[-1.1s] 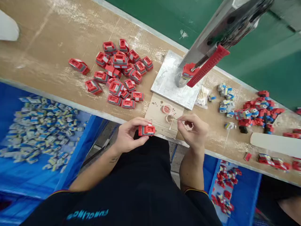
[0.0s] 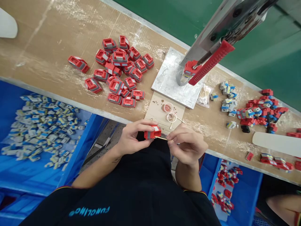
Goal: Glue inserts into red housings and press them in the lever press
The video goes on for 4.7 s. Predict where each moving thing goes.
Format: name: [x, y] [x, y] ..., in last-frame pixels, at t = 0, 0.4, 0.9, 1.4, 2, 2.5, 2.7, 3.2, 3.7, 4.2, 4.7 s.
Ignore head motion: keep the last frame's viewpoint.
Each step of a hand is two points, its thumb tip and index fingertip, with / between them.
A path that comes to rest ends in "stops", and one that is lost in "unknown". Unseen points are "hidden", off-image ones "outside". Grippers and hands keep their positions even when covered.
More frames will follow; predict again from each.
red housing with grey stripe (first): [152, 132] [150, 131] [150, 130] [150, 133] [152, 134] [153, 134] [152, 134] [153, 133] [145, 125] [142, 120] [156, 128]
thin wooden glue swab: [162, 138] [180, 131] [174, 135] [163, 137] [161, 136] [159, 141] [164, 138] [161, 138] [176, 120] stops
grey, blue and yellow insert (first): [225, 107] [225, 107] [225, 107] [225, 107] [225, 107] [225, 107] [225, 107] [225, 107] [225, 107] [228, 107] [222, 125]
left hand: [153, 138]/[155, 131] [151, 136]/[151, 130] [151, 136]/[151, 131] [151, 137]/[154, 132] [153, 138]/[155, 133] [154, 139]/[156, 133] [152, 138]/[156, 132] [153, 138]/[156, 132] [147, 131]/[143, 121] [145, 126]/[141, 112] [156, 136]/[152, 118]
right hand: [167, 138]/[171, 146] [189, 134]/[195, 138] [181, 134]/[185, 141] [170, 137]/[171, 146] [168, 136]/[167, 144] [165, 140]/[167, 150] [167, 136]/[167, 147] [170, 138]/[171, 147] [173, 118]/[172, 120] [224, 109]/[225, 110] [227, 123]/[212, 118]

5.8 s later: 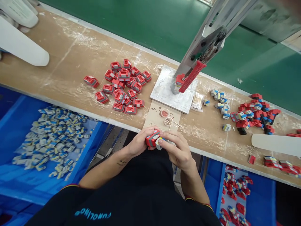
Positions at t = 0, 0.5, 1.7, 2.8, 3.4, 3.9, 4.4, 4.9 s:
red housing with grey stripe (first): [152, 141] [152, 136] [161, 149] [114, 107] [120, 90] [178, 76] [181, 79] [182, 79]
grey, blue and yellow insert (first): [159, 143] [157, 141] [161, 159] [116, 117] [129, 100] [177, 86] [177, 87] hidden
red housing with fitted insert: [180, 80] [180, 80] [180, 80] [180, 80] [219, 63] [246, 18] stops
press lever with red handle: [192, 77] [192, 77] [192, 77] [192, 77] [192, 77] [192, 77] [200, 85] [212, 81]
left hand: [159, 128]/[159, 137] [167, 157]/[167, 131] [166, 171]/[167, 146] [117, 121]/[112, 105] [126, 102]/[118, 94] [179, 85]/[183, 75] [179, 86]/[185, 78] [179, 87]/[185, 78]
right hand: [165, 144]/[156, 142] [163, 146]/[156, 142] [162, 167]/[168, 142] [257, 31]/[243, 40] [206, 68]/[210, 69] outside unknown

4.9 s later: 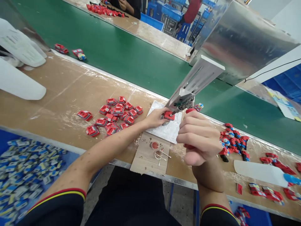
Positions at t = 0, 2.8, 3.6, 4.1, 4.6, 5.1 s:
thin wooden glue swab: [165, 154] [159, 156] [159, 161] [154, 163] [153, 161] [166, 155]
press lever with red handle: [190, 126] [176, 118] stops
red housing with grey stripe (second): [61, 48] hidden [147, 156] [149, 161] [148, 160] [144, 156]
right hand: [179, 164]/[176, 146] [163, 158]/[159, 159] [164, 159]/[166, 159] [158, 161]/[162, 160] [159, 163]/[157, 165] [168, 156]/[169, 159]

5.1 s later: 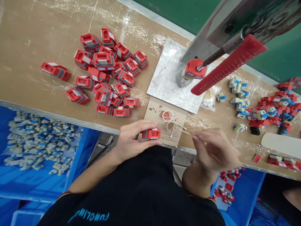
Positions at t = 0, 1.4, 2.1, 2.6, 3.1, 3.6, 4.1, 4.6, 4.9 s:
thin wooden glue swab: [184, 131] [167, 138] [166, 137] [164, 144] [181, 142] [192, 138] [176, 130] stops
red housing with grey stripe (second): [151, 134] [153, 137] [154, 138] [155, 138] [152, 136] [142, 132] [137, 131] [140, 132] [171, 150]
grey, blue and yellow insert (second): [221, 97] [221, 97] [221, 97] [221, 97] [221, 97] [221, 97] [221, 97] [229, 103] [217, 151]
left hand: [162, 143]/[160, 128] [161, 140]/[163, 131] [161, 141]/[165, 132] [162, 142]/[164, 133] [159, 141]/[160, 132] [150, 136]/[149, 127] [144, 132]/[143, 124] [144, 135]/[142, 123] [179, 164]/[174, 142]
right hand: [188, 134]/[190, 140] [173, 137]/[174, 144] [172, 138]/[172, 143] [170, 144]/[170, 150] [187, 142]/[192, 146] [201, 142]/[204, 144] [196, 133]/[198, 125] [218, 104]/[221, 98] [201, 151]/[217, 146]

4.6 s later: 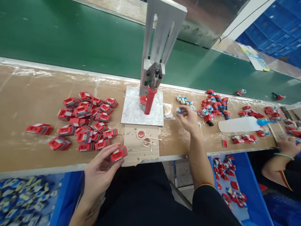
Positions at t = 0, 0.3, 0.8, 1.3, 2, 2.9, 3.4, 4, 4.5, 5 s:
red housing with grey stripe (first): [144, 100] [144, 100] [144, 100] [144, 100] [144, 100] [144, 100] [144, 100] [146, 99] [165, 77] [170, 80]
grey, blue and yellow insert (first): hidden hidden hidden hidden hidden hidden hidden [145, 105] [157, 94] [172, 78]
press lever with red handle: [150, 101] [150, 101] [150, 101] [150, 101] [150, 101] [150, 101] [168, 94] outside stops
red housing with grey stripe (second): [119, 154] [142, 156] [137, 158] [139, 164] [139, 161] [99, 158] [80, 178] [96, 138] [124, 98] [140, 96]
grey, blue and yellow insert (second): [180, 111] [173, 144] [163, 160] [147, 168] [143, 169] [103, 168] [84, 189] [98, 149] [129, 102] [142, 104]
left hand: [124, 155]/[120, 146] [148, 163]/[144, 150] [141, 165]/[142, 147] [134, 165]/[140, 151] [150, 173]/[144, 147] [109, 175]/[105, 149] [87, 194]/[83, 166] [98, 164]/[99, 136] [132, 102]/[130, 94] [141, 102]/[137, 97]
right hand: [175, 113]/[175, 109] [166, 149]/[174, 141] [165, 173]/[162, 157] [145, 174]/[148, 165] [145, 183]/[145, 158] [151, 134]/[148, 121] [183, 127]/[162, 83] [144, 106]/[149, 102] [158, 71]/[161, 68] [154, 63]/[157, 50]

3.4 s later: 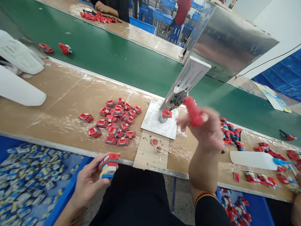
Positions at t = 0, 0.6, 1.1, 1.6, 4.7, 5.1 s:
red housing with grey stripe (first): [166, 114] [166, 112] [184, 98] [191, 102] stops
thin wooden glue swab: [162, 151] [162, 151] [162, 151] [162, 151] [162, 149] [158, 143]
grey, blue and yellow insert (first): hidden [165, 117] [177, 110] [193, 101] stops
press lever with red handle: [193, 112] [210, 59] stops
red housing with grey stripe (second): [109, 161] [130, 132] [153, 108] [162, 109] [166, 113] [166, 113]
grey, blue and yellow insert (second): [108, 171] [129, 141] [154, 112] [162, 115] stops
red housing with grey stripe (third): [46, 48] [46, 48] [46, 48] [46, 48] hidden [145, 152]
left hand: [111, 176]/[111, 153] [128, 152]/[130, 131] [157, 112]/[156, 106] [161, 114]/[159, 109] unknown
right hand: [203, 134]/[194, 105] [163, 118]/[167, 115] [178, 93]/[180, 91] [179, 88]/[183, 79] [165, 155]/[165, 150] [158, 147]/[155, 147]

